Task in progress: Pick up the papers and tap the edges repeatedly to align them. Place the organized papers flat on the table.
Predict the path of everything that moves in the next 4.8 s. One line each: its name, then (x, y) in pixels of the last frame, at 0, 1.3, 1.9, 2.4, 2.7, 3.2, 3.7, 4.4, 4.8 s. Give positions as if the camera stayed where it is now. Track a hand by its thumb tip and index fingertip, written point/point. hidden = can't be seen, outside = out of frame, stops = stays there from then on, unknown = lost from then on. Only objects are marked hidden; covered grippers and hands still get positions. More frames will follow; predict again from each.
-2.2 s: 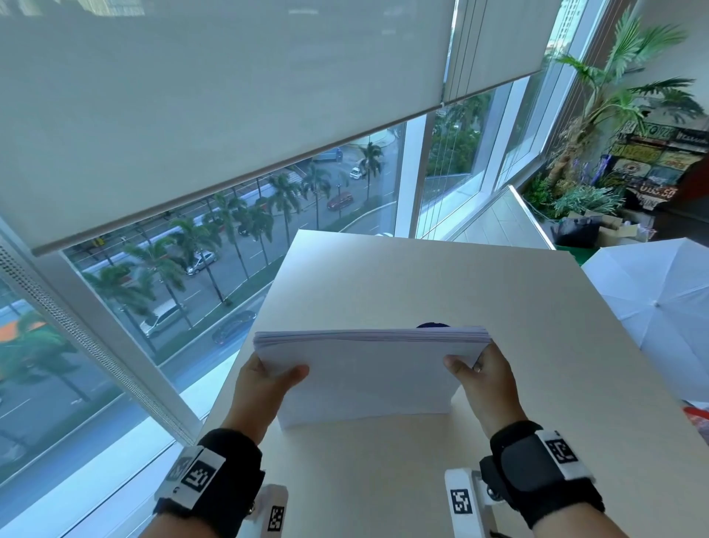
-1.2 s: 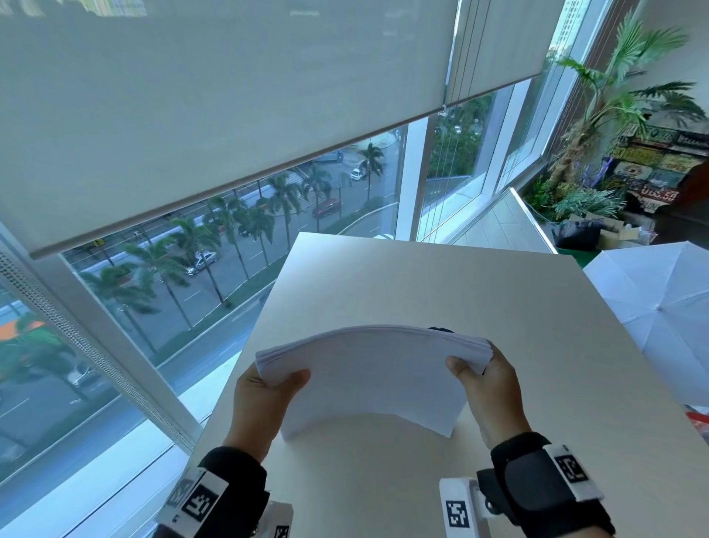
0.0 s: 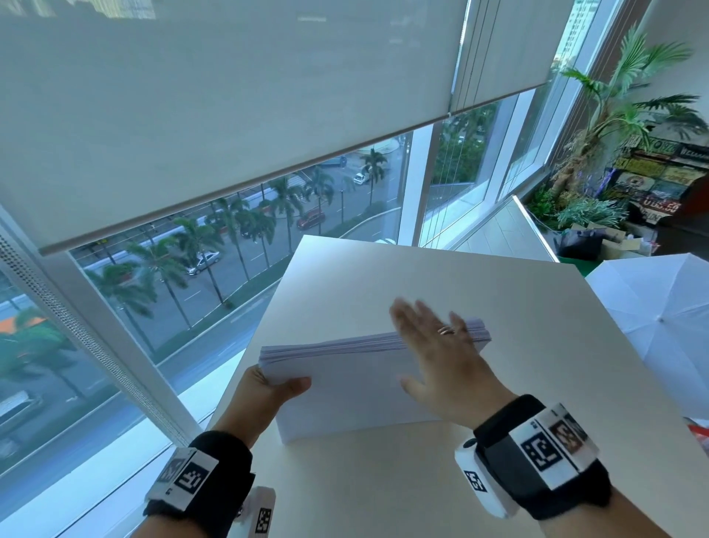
stack of white papers: (368, 383) (373, 386) (382, 382) (381, 383) (377, 388) (374, 391) (387, 390) (380, 393) (379, 393)
left hand: (309, 385)/(310, 366) (305, 377)/(308, 363) (309, 374)/(311, 373) (316, 366)/(307, 355) (303, 351)/(288, 306) (337, 388)/(336, 329) (385, 390)/(391, 329) (352, 376)/(353, 320) (273, 369)/(280, 365)
right hand: (398, 366)/(395, 292) (447, 368)/(455, 351) (447, 368)/(451, 349) (440, 385)/(444, 369) (438, 387)/(437, 361) (448, 395)/(434, 355) (456, 403)/(440, 363) (455, 398)/(439, 361) (452, 395)/(437, 355)

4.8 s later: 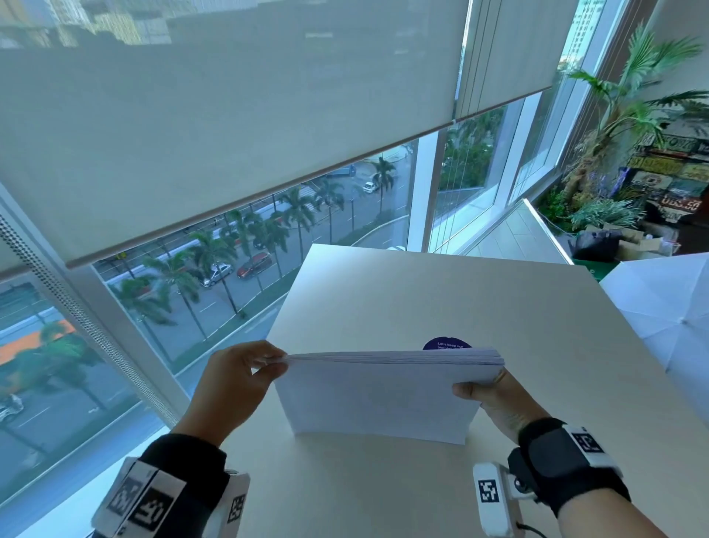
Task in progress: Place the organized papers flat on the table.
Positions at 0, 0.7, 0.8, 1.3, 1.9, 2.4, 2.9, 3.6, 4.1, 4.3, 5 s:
stack of white papers: (383, 394) (383, 392) (386, 392) (384, 390) (386, 337) (375, 334) (377, 337) (348, 321) (371, 322) (373, 365) (372, 368)
left hand: (281, 371)/(287, 366) (375, 354)/(378, 358) (382, 354)/(388, 358) (329, 356)/(340, 346) (318, 319)/(320, 318) (313, 343)/(318, 328) (314, 344)/(317, 330) (293, 336)/(297, 328) (315, 347)/(317, 334) (316, 343)/(313, 326) (316, 345)/(310, 324)
right hand: (454, 394)/(441, 356) (477, 374)/(460, 357) (478, 372)/(461, 357) (478, 364)/(459, 351) (482, 303)/(479, 300) (474, 279)/(465, 278) (491, 255)/(482, 261) (443, 404)/(433, 399) (438, 323)/(432, 313) (431, 347)/(427, 334) (450, 314)/(445, 274)

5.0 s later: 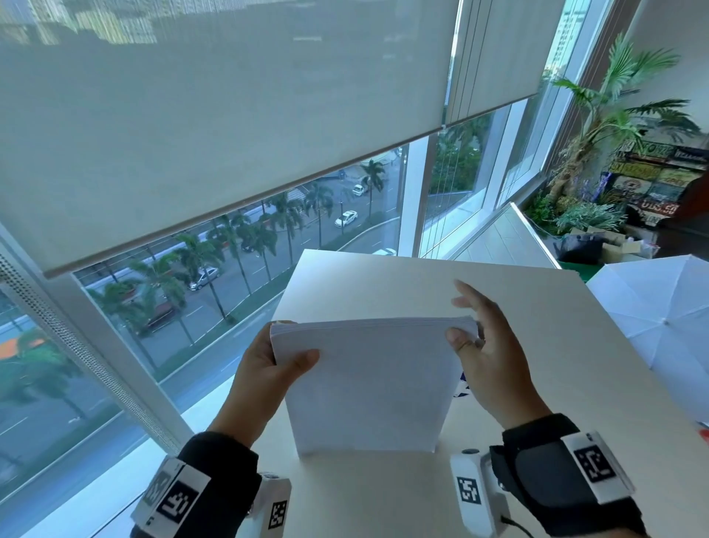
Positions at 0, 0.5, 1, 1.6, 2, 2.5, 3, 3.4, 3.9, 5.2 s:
stack of white papers: (372, 384) (369, 386) (365, 387) (360, 387) (368, 379) (370, 384) (381, 379) (383, 378) (390, 375) (444, 365)
left hand: (314, 361)/(307, 338) (323, 373)/(329, 344) (319, 361)/(323, 346) (307, 347)/(319, 336) (306, 339)/(316, 327) (320, 363)/(319, 351) (329, 359)/(334, 357) (322, 384)/(327, 372) (322, 430)/(334, 419) (393, 402)/(392, 403)
right hand: (451, 326)/(445, 285) (411, 348)/(418, 289) (366, 372)/(367, 324) (368, 359)/(340, 342) (446, 323)/(462, 335) (419, 373)/(417, 365) (432, 361)/(430, 359) (433, 395)/(429, 393) (448, 437)/(440, 438) (515, 420)/(514, 415)

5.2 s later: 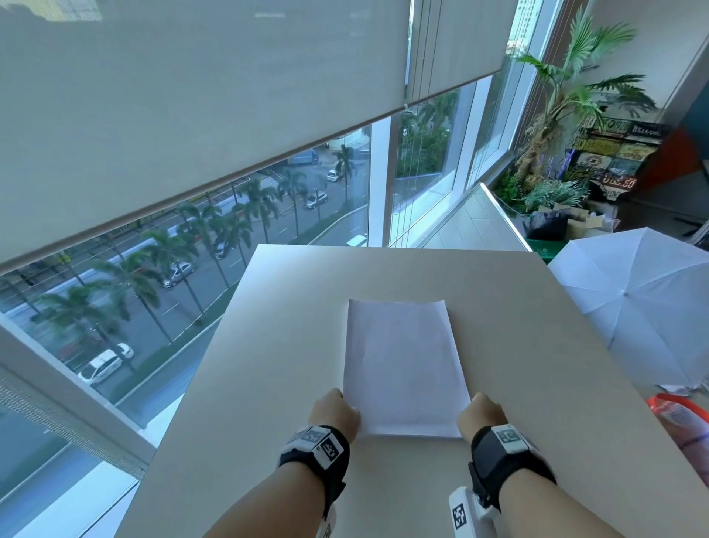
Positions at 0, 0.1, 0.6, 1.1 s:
left hand: (348, 409)/(348, 409) (347, 408)/(346, 409) (350, 426)/(350, 413) (348, 424)/(348, 424)
right hand: (475, 416)/(475, 410) (475, 417)/(474, 409) (467, 436)/(460, 421) (475, 431)/(463, 421)

